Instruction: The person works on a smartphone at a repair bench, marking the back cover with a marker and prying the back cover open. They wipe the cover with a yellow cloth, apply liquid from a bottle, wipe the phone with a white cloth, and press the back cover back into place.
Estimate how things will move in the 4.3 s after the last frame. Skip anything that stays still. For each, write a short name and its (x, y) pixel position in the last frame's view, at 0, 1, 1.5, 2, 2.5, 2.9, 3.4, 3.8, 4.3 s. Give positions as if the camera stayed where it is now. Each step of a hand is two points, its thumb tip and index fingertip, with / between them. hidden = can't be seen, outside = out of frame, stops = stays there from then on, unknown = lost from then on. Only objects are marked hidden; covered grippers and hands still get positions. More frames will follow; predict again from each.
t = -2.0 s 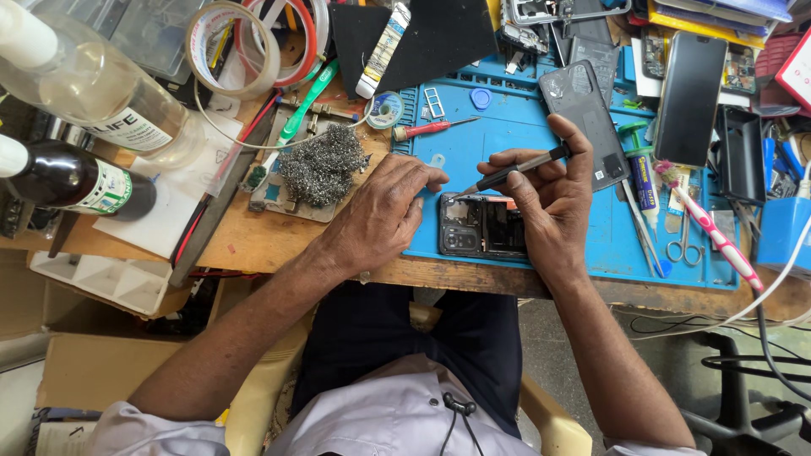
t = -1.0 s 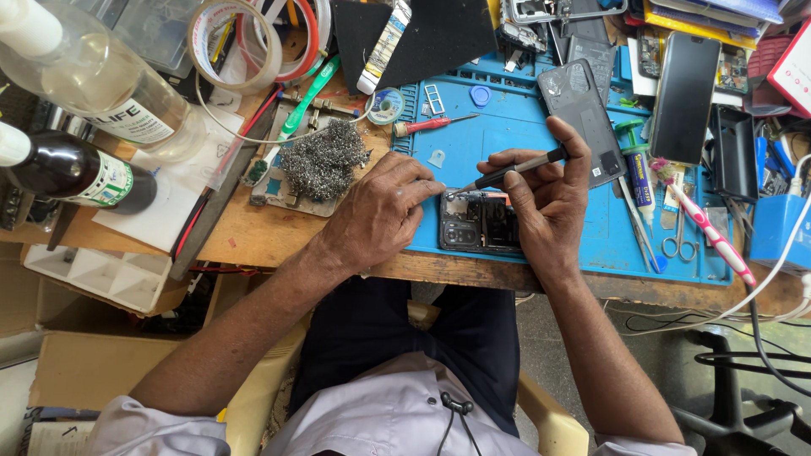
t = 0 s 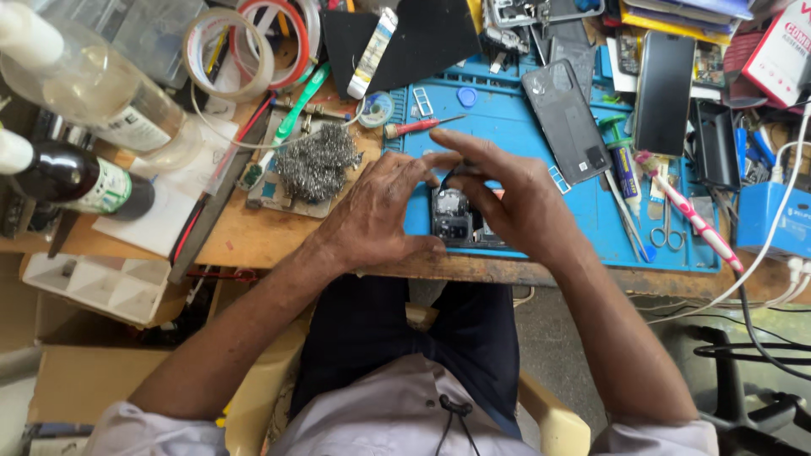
black smartphone with exposed back: (479, 218) (473, 186) (489, 175) (479, 179) (477, 183) (473, 182) (470, 180) stops
black and silver precision screwdriver: (454, 171) (461, 119) (529, 60) (479, 45) (512, 129) (501, 136) (500, 137) (498, 134) (496, 132)
left hand: (440, 252)/(441, 155) (437, 215)/(434, 117) (435, 206)/(436, 147) (432, 212)/(432, 157) (431, 217)/(431, 160) (427, 215)/(427, 156) (424, 215)/(424, 156) (423, 214)/(423, 153) (423, 210)/(420, 149)
right hand: (446, 185)/(443, 133) (436, 135)/(446, 75) (517, 68)/(564, 4) (475, 51)/outside (508, 138)/(553, 85) (499, 143)/(539, 97) (498, 144)/(537, 99) (497, 141)/(537, 97) (494, 140)/(532, 95)

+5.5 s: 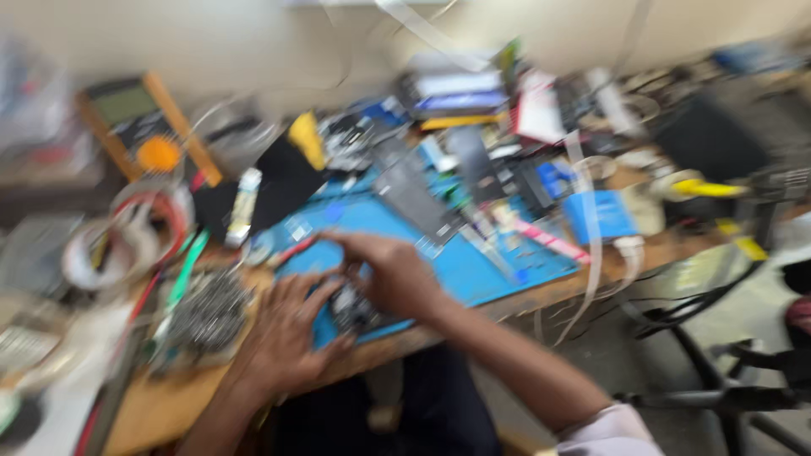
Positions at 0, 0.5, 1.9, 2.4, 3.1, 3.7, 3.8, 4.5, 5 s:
black smartphone with exposed back: (360, 308) (394, 300) (395, 297) (384, 304) (380, 309) (383, 306) (384, 305) (398, 278) (337, 276)
black and silver precision screwdriver: (345, 269) (338, 262) (369, 232) (383, 238) stops
left hand: (350, 343)/(338, 283) (363, 345)/(347, 283) (359, 343)/(338, 284) (348, 348)/(330, 285) (342, 356)/(325, 292) (343, 353)/(326, 291) (342, 352)/(325, 292) (349, 282)/(343, 257) (284, 266)/(332, 236)
right hand: (345, 268)/(322, 225) (348, 270)/(325, 221) (382, 240)/(375, 220) (523, 192)/(521, 147) (518, 201)/(520, 154) (507, 206)/(507, 159) (481, 231)/(478, 186) (437, 278)/(436, 258) (399, 333)/(384, 299)

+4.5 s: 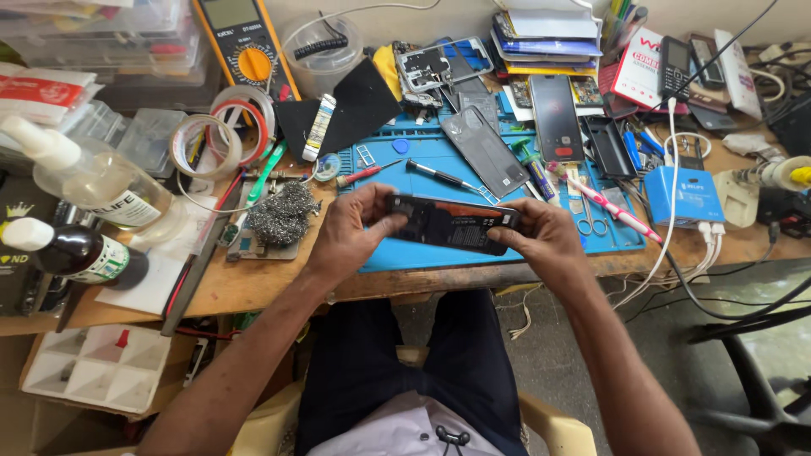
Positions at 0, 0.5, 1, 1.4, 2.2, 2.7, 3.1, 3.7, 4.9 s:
black smartphone with exposed back: (452, 225) (395, 216) (397, 224) (408, 221) (362, 243) (410, 227) (413, 232) (402, 244) (402, 244)
small SIM tray: (488, 195) (488, 195) (488, 195) (488, 195) (491, 198) (490, 215) (459, 213) (488, 219) (443, 141)
tiny white SIM card: hidden (457, 208) (457, 208) (457, 208) (457, 208) (457, 208) (490, 201) (538, 192) (455, 133)
left hand: (405, 221)/(403, 197) (352, 190)/(397, 173) (372, 193)/(387, 185) (380, 193)/(400, 181) (317, 192)/(349, 159) (428, 208)/(418, 159) (435, 224)/(426, 201) (449, 214)/(451, 211) (439, 149)/(432, 144)
right hand: (491, 234)/(493, 215) (446, 273)/(439, 236) (429, 240)/(437, 200) (440, 241)/(455, 198) (495, 203)/(497, 196) (488, 218)/(488, 212) (461, 214)/(459, 205) (541, 196)/(546, 192) (465, 147)/(462, 134)

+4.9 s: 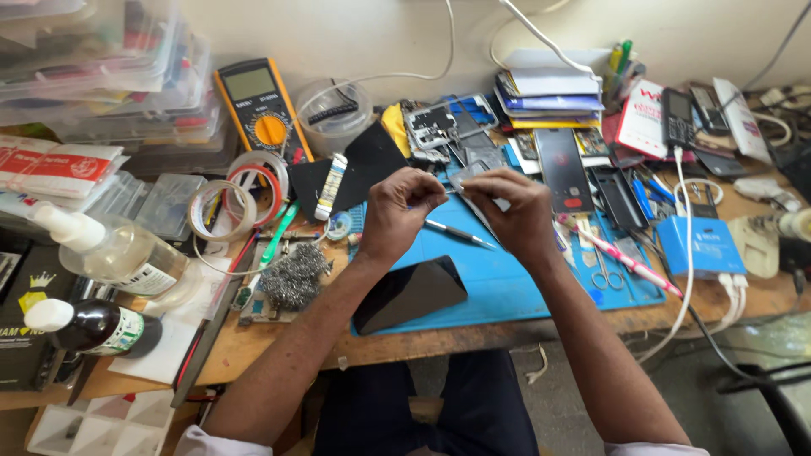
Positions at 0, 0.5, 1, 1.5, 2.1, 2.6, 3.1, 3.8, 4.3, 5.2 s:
black smartphone with exposed back: (409, 295) (409, 295) (409, 295) (409, 295) (409, 295) (409, 295) (418, 289) (445, 295) (445, 293) (459, 246)
small SIM tray: (449, 190) (428, 180) (428, 186) (434, 189) (438, 192) (434, 189) (454, 175) (472, 276) (468, 274) hidden
tiny white SIM card: (460, 187) (440, 186) (432, 192) (436, 194) (438, 195) hidden hidden hidden hidden hidden
left hand: (446, 196)/(439, 192) (422, 189)/(423, 190) (426, 196)/(421, 186) (430, 201)/(432, 190) (432, 202)/(436, 190) (431, 196)/(434, 189) (426, 327)/(397, 274) (432, 295)/(435, 278) (434, 291)/(434, 275) (449, 246)/(435, 226)
right hand: (470, 194)/(467, 182) (449, 188)/(445, 177) (441, 199)/(448, 188) (441, 197)/(454, 172) (440, 199)/(447, 174) (438, 200)/(441, 181) (451, 176)/(460, 156) (477, 277)/(475, 261) (473, 274)/(472, 261) (470, 263)/(472, 235)

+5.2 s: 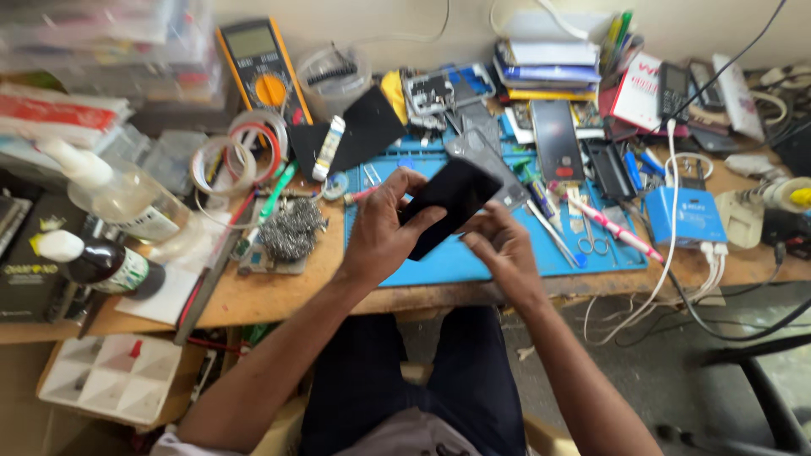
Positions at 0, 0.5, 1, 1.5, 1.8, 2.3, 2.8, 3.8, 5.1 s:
black smartphone with exposed back: (449, 206) (403, 114) (401, 143) (400, 149) (405, 141) (388, 149) (386, 149) (378, 144) (372, 132)
left hand: (442, 213)/(429, 194) (389, 70)/(397, 52) (376, 119)/(388, 113) (382, 124)/(394, 116) (359, 124)/(402, 114) (338, 120)/(408, 115) (342, 119)/(407, 115) (334, 119)/(392, 113) (314, 110)/(375, 87)
right hand: (463, 233)/(466, 206) (420, 140)/(434, 101) (423, 166)/(439, 131) (424, 170)/(433, 136) (431, 165)/(451, 133) (487, 129)/(486, 120) (483, 128)/(490, 112) (529, 109)/(546, 95) (508, 108)/(512, 76)

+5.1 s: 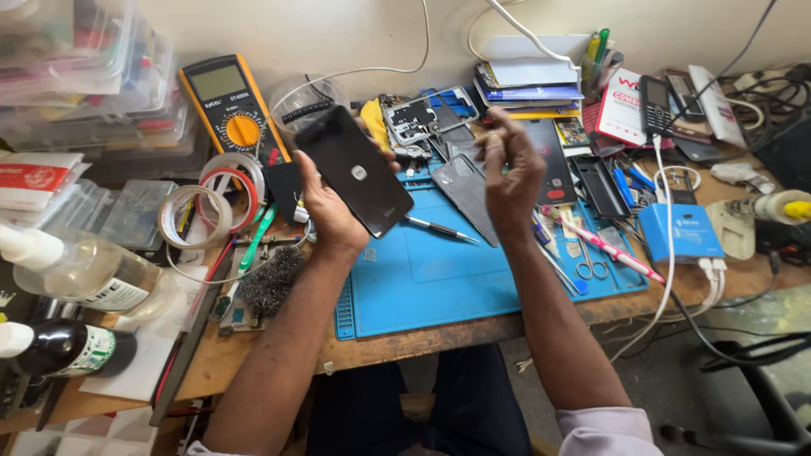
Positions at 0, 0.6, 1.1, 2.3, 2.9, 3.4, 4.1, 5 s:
black smartphone with exposed back: (355, 171) (383, 202) (432, 280) (423, 287) stops
yellow cloth: (374, 123) (374, 123) (374, 123) (382, 95) (406, 225) (333, 282) (406, 282) (434, 313)
left hand: (290, 146)/(353, 117) (338, 160)/(392, 119) (351, 254)/(344, 227) (341, 321)/(318, 291) (300, 315)/(270, 271) (302, 300)/(301, 295) (64, 193)/(12, 152) (201, 290)/(193, 267)
right hand: (491, 131)/(493, 99) (445, 253)/(462, 174) (484, 291)/(467, 225) (366, 62)/(368, 70) (409, 210)/(401, 196) (377, 239)/(362, 241) (424, 255)/(408, 248) (458, 284)/(450, 295)

